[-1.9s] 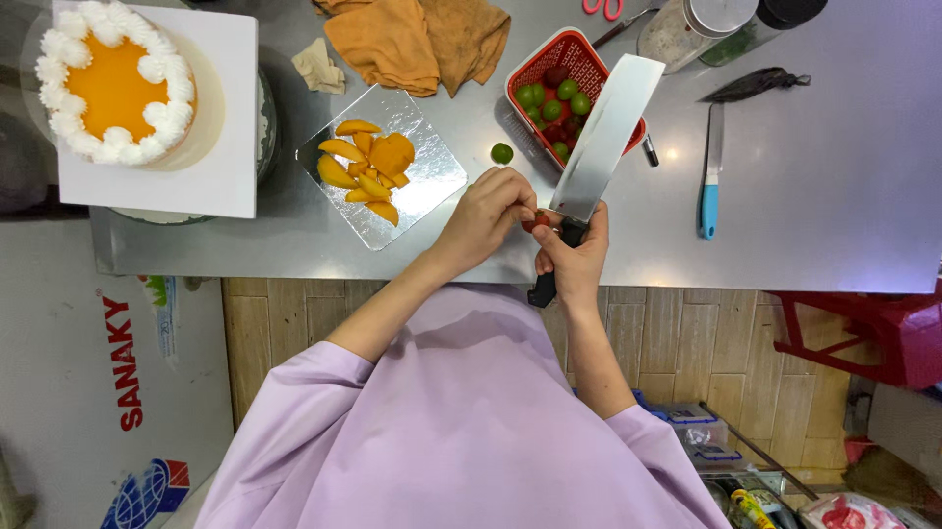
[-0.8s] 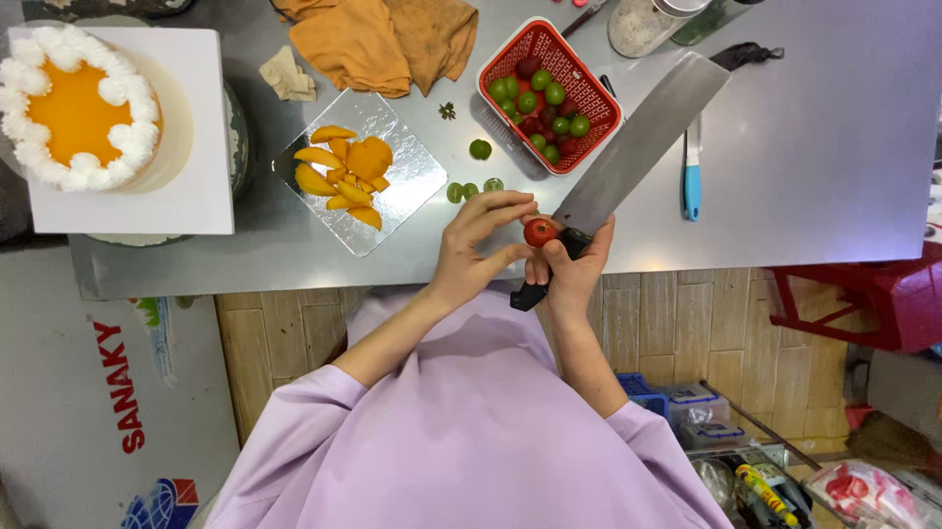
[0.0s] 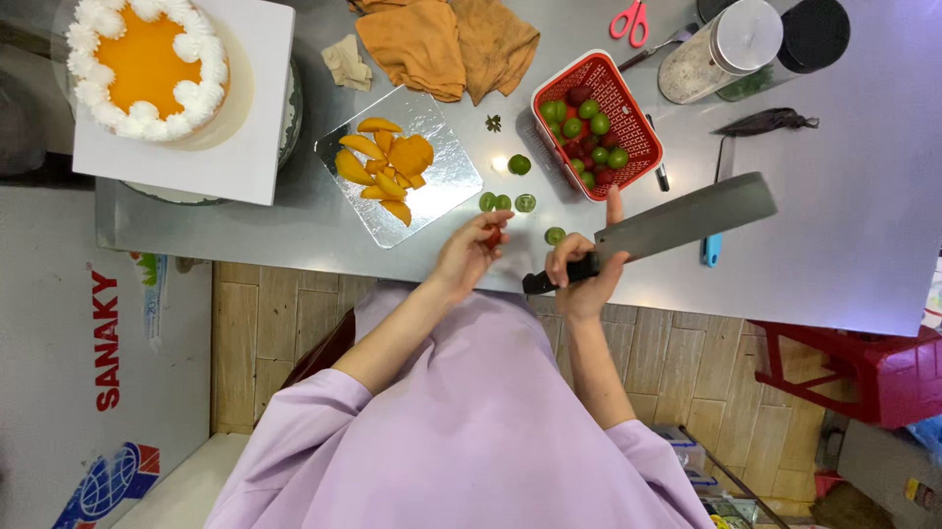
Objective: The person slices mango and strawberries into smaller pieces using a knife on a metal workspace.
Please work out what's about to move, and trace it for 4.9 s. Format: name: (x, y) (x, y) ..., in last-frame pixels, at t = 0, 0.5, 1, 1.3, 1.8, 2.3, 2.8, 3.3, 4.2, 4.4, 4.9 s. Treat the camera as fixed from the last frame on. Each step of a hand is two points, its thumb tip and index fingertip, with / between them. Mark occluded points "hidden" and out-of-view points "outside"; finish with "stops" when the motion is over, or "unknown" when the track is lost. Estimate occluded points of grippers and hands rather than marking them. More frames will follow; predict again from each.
cleaver with black handle: (662, 231) (497, 259) (487, 258) (491, 253) (559, 212) (658, 231) (625, 265) (608, 265) (603, 242) (625, 259) (635, 280)
small red strawberry: (493, 235) (503, 226) (512, 233) (528, 238) (508, 240) (561, 213) (628, 234) stops
left hand: (489, 227)/(505, 216) (492, 223)/(503, 207) (502, 234)/(502, 216) (510, 237)/(520, 218) (490, 246)/(501, 218) (530, 208)/(553, 193) (604, 238)/(613, 219) (597, 230)/(600, 225) (591, 226)/(591, 219) (584, 218)/(588, 209) (582, 139)/(583, 126)
right hand: (629, 261)/(621, 201) (515, 299)/(542, 221) (504, 305)/(535, 229) (508, 304)/(546, 226) (564, 271)/(587, 215) (640, 248)/(675, 224) (624, 283)/(629, 257) (603, 294)/(613, 278) (598, 267)/(605, 251) (621, 273)/(623, 257) (629, 295)/(629, 283)

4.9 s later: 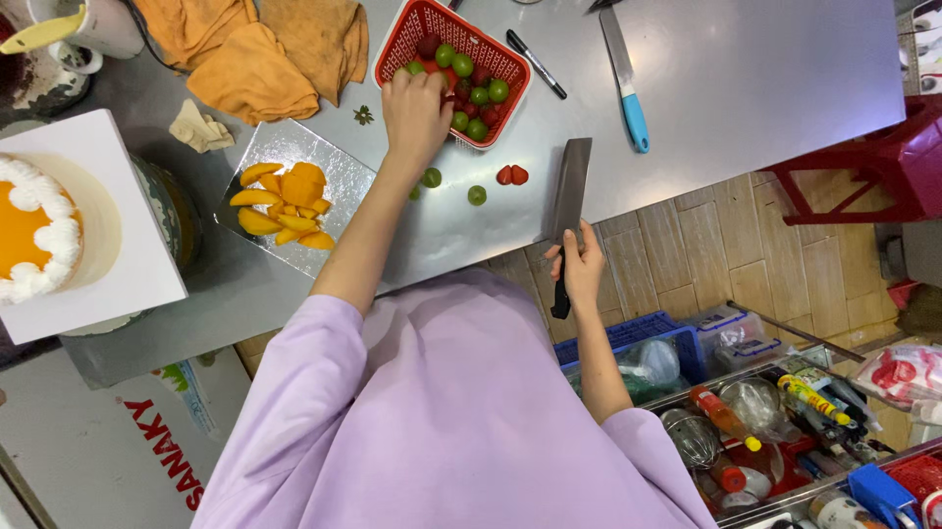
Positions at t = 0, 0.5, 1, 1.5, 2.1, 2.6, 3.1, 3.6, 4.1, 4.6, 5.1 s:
cleaver with black handle: (570, 215) (606, 201) (609, 141) (648, 157) (642, 164) (636, 169) (617, 184) (667, 124) (647, 148) (643, 124) (681, 135)
dark red strawberry: hidden hidden (501, 183) (525, 192) (527, 198) (529, 201) (497, 152) (515, 166) (529, 178) (527, 197) (435, 230)
left hand: (448, 103)/(441, 90) (455, 106)/(454, 85) (495, 194)/(495, 173) (520, 198)/(519, 180) (533, 211)/(530, 177) (525, 200)/(533, 186) (503, 152)/(506, 131) (504, 160)/(516, 149) (527, 176)/(530, 163) (524, 193)/(534, 182) (444, 235)/(441, 218)
right hand: (568, 232)/(567, 219) (555, 222)/(585, 188) (507, 194)/(571, 132) (543, 186)/(613, 151) (545, 191)/(601, 160) (546, 191)/(586, 173) (546, 206)/(572, 188) (582, 158)/(635, 130) (544, 184)/(602, 145) (584, 159)/(631, 139) (614, 163)/(634, 157)

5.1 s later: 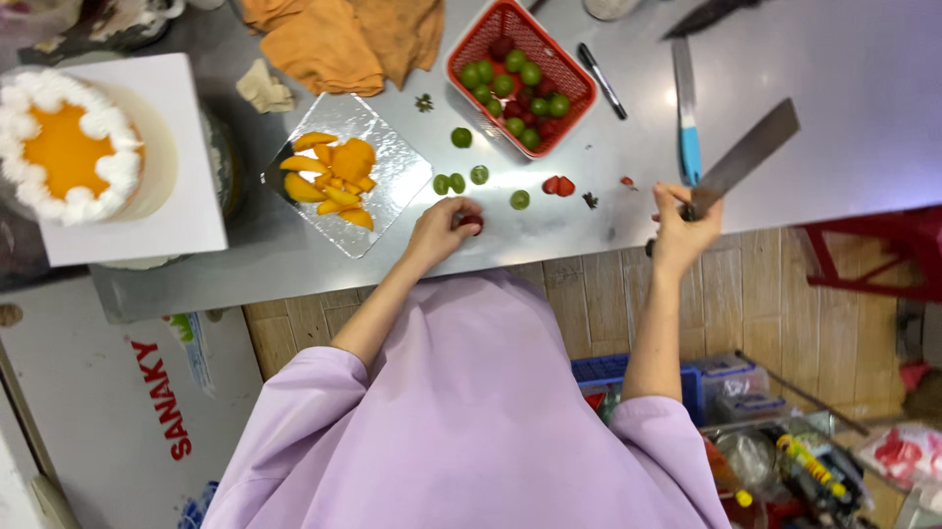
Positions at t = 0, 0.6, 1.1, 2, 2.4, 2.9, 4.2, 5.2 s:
cleaver with black handle: (732, 168) (691, 181) (610, 188) (323, 80) (315, 103) (545, 78) (460, 252) (462, 246)
dark red strawberry: (471, 223) (270, 90) (291, 109) (357, 275) (310, 302) (385, 248) (495, 217) (516, 209)
crumpled beige tissue: (263, 88) (270, 102) (299, 107) (313, 138) (318, 141) (484, 136) (622, 155) (622, 155)
left hand: (479, 230)/(478, 213) (265, 91)/(263, 79) (296, 108)/(290, 96) (352, 280)/(357, 260) (304, 308)/(313, 289) (379, 252)/(386, 237) (485, 220)/(496, 200) (486, 238)/(505, 232)
right hand: (659, 186)/(680, 183) (639, 204)/(660, 190) (542, 210)/(576, 180) (361, 155)/(346, 102) (344, 133)/(315, 68) (499, 149)/(561, 78) (497, 290)/(532, 217) (501, 288)/(532, 219)

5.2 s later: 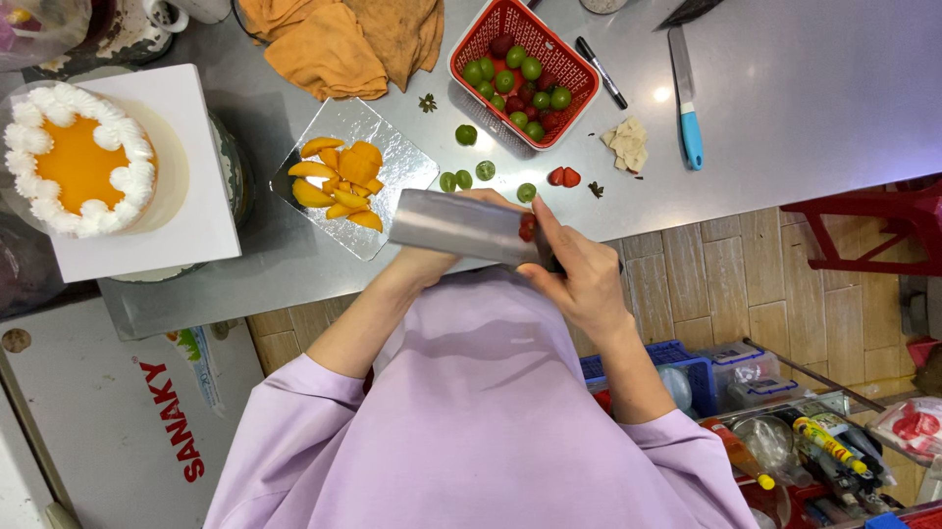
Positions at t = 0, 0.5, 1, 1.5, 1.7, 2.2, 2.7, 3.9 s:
cleaver with black handle: (477, 231) (596, 168) (642, 139) (595, 189) (537, 241) (524, 249) (516, 236) (656, 256)
dark red strawberry: (526, 195) (535, 191) (538, 213) (494, 219) (494, 214) (490, 212) (487, 217) (495, 189)
left hand: (500, 222)/(518, 216) (526, 187)/(543, 176) (543, 219)/(535, 198) (500, 228)/(486, 209) (496, 229)/(485, 211) (491, 223)/(487, 214) (480, 228)/(477, 219) (494, 41)/(496, 39)
right hand: (516, 271)/(544, 201) (582, 216)/(619, 158) (572, 189)/(607, 162) (597, 216)/(599, 220) (556, 267)/(562, 268) (541, 276)/(549, 275) (531, 257)/(535, 253) (618, 272)/(624, 243)

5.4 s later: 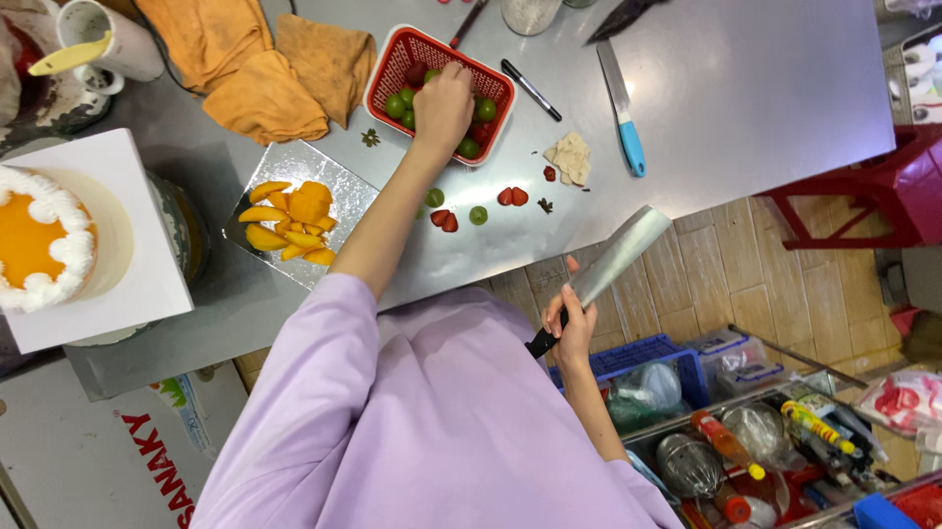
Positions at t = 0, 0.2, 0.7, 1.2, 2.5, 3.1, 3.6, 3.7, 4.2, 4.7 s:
cleaver with black handle: (606, 270) (584, 245) (599, 158) (598, 171) (680, 205) (613, 202) (516, 220) (512, 214) (516, 199) (587, 144)
large red strawberry: hidden hidden (523, 207) (533, 219) (613, 229) (543, 202) (541, 202) (546, 206) (541, 195) (538, 206)
left hand: (464, 91)/(465, 88) (468, 121)/(466, 119) (506, 198)/(524, 167) (530, 230)/(539, 204) (591, 224)/(602, 203) (537, 216)/(550, 180) (525, 204)/(542, 185) (528, 207)/(544, 189) (517, 212)/(528, 191) (529, 215)/(540, 183)
right hand: (568, 287)/(569, 261) (548, 268)/(560, 243) (543, 208)/(563, 177) (545, 217)/(565, 190) (640, 237)/(643, 192) (618, 253)/(587, 215) (528, 272)/(574, 203) (526, 267)/(578, 199) (527, 257)/(576, 191) (588, 185)/(601, 149)

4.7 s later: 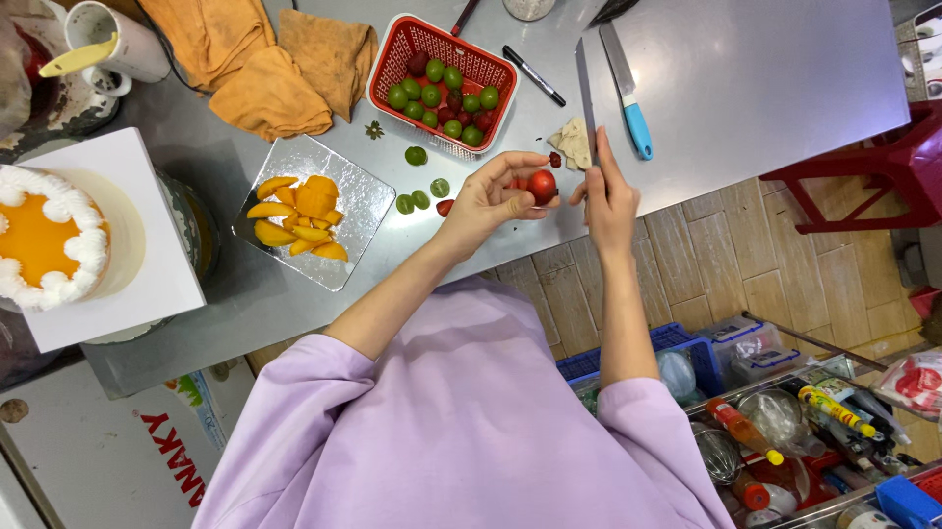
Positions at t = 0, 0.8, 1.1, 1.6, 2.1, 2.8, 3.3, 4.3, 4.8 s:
cleaver with black handle: (589, 125) (542, 255) (546, 261) (541, 251) (526, 230) (519, 195) (538, 175) (602, 162) (599, 165)
large red strawberry: (540, 187) (520, 226) (523, 221) (521, 221) (516, 220) (490, 218) (467, 216) (427, 235) (427, 235)
left hand: (531, 196)/(541, 164) (523, 231)/(517, 220) (526, 226)/(519, 216) (526, 226)/(514, 220) (522, 224)/(512, 214) (486, 219)/(478, 194) (469, 225)/(473, 199) (509, 195)/(504, 178) (555, 154)/(568, 131)
right hand: (591, 166)/(604, 129) (549, 286)/(554, 290) (554, 292)/(560, 299) (548, 279)/(556, 288) (534, 260)/(540, 264) (533, 225)/(537, 212) (543, 214)/(559, 189) (593, 185)/(593, 180) (592, 183)/(590, 190)

